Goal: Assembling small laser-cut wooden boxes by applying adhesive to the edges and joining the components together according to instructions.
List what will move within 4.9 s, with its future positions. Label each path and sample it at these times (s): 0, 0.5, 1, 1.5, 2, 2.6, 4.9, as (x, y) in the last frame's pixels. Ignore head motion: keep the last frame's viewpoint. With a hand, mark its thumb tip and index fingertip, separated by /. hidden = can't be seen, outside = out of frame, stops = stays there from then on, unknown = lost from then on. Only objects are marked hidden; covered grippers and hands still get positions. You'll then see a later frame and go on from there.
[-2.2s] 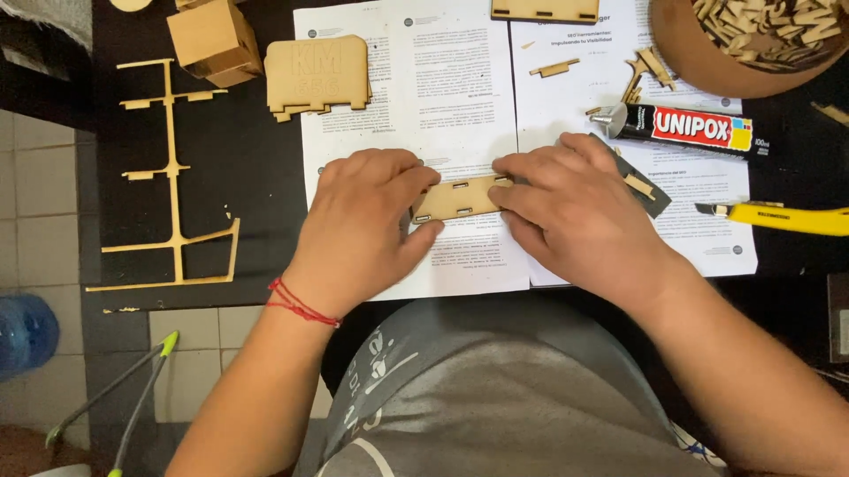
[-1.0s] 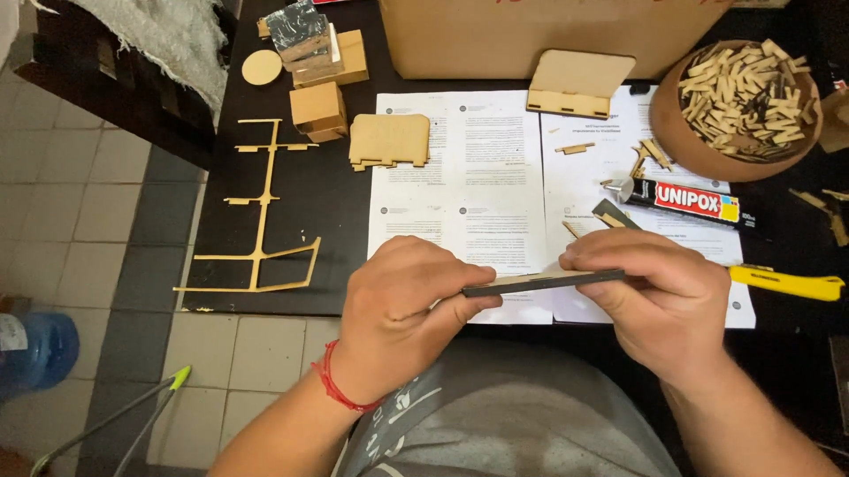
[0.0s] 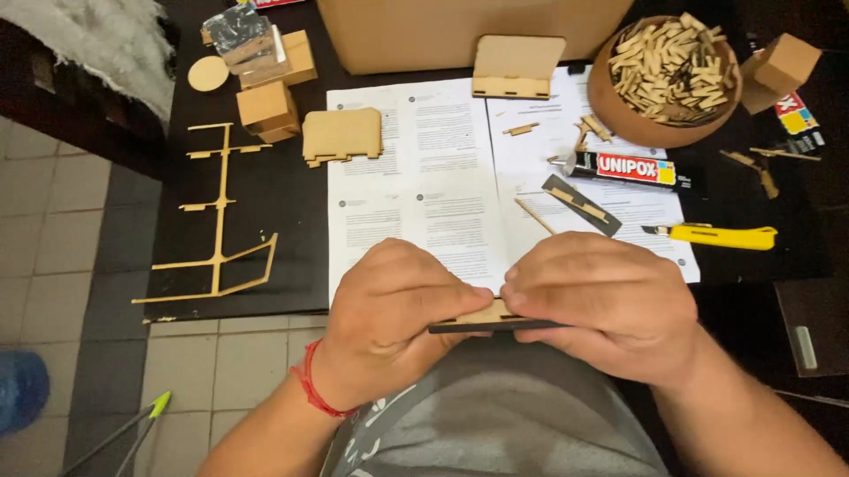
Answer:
slotted wooden base strip: (496, 318) (509, 328) (489, 321) (492, 334) (517, 318) (521, 329) hidden
left hand: (462, 311)/(485, 300) (482, 329)/(485, 311) (490, 344)/(475, 320) (487, 349)/(480, 334) (503, 361)/(482, 289) (491, 345)/(484, 320) unknown
right hand: (516, 335)/(513, 304) (517, 340)/(514, 311) (508, 332)/(499, 305) (516, 353)/(509, 330) (562, 337)/(560, 306) (526, 348)/(525, 317) unknown

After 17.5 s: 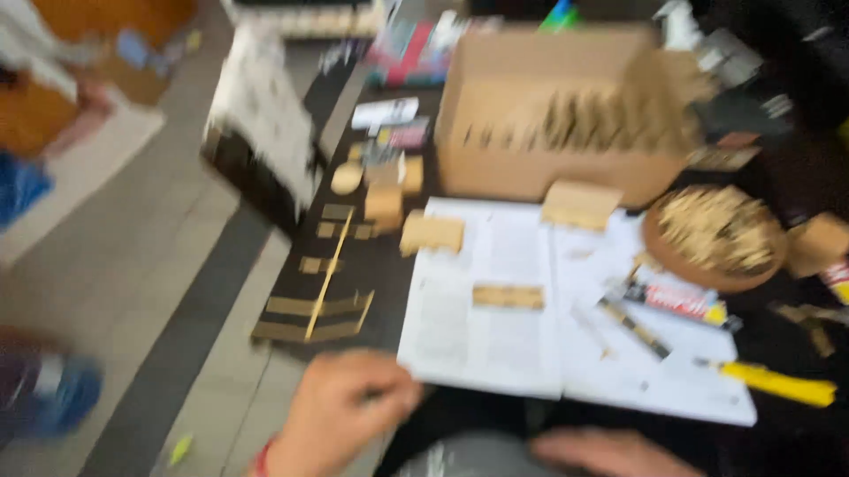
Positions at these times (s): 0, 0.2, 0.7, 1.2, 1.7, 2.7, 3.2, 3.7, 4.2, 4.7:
slotted wooden base strip: (508, 297) (508, 297) (508, 297) (508, 297) (508, 297) (508, 297) (508, 297) (510, 307) (499, 322) (501, 316)
left hand: (409, 397)/(415, 396) (397, 390)/(416, 392) (365, 404)/(422, 384) (405, 457)/(432, 387) (421, 470)/(447, 395) (350, 459)/outside (486, 356)/(485, 344) (498, 309)/(503, 299) (477, 319)/(485, 296) (475, 325)/(482, 303)
right hand: outside/(524, 439) (476, 426)/(450, 391) (433, 387)/(430, 381) (460, 384)/(458, 406) (444, 404)/(437, 401) (413, 466)/(370, 430) outside/(531, 447) (579, 363)/(573, 337) (539, 315)/(531, 310) (443, 259)/(449, 226)

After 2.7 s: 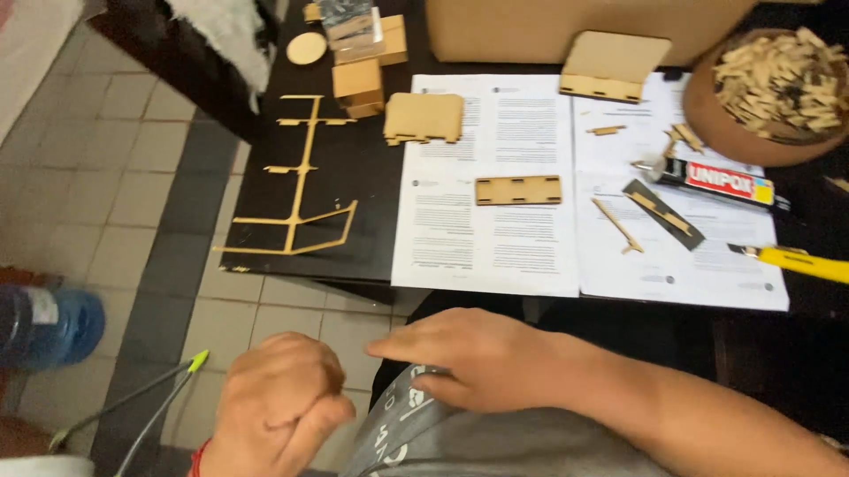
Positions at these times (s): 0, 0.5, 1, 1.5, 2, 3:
slotted wooden base strip: (519, 191) (519, 191) (522, 199) (510, 217) (512, 211) hidden
rounded wooden panel with tabs: (423, 117) (423, 117) (423, 117) (423, 117) (423, 116) (530, 153)
left hand: (350, 388)/(321, 410) (500, 258)/(497, 245) (510, 202)/(516, 190) (485, 216)/(494, 188) (482, 222)/(490, 197) (482, 194)/(474, 153)
right hand: (422, 380)/(371, 349) (584, 394)/(552, 353) (608, 259)/(602, 230) (559, 206)/(549, 201) (441, 146)/(445, 102) (539, 191)/(520, 137)

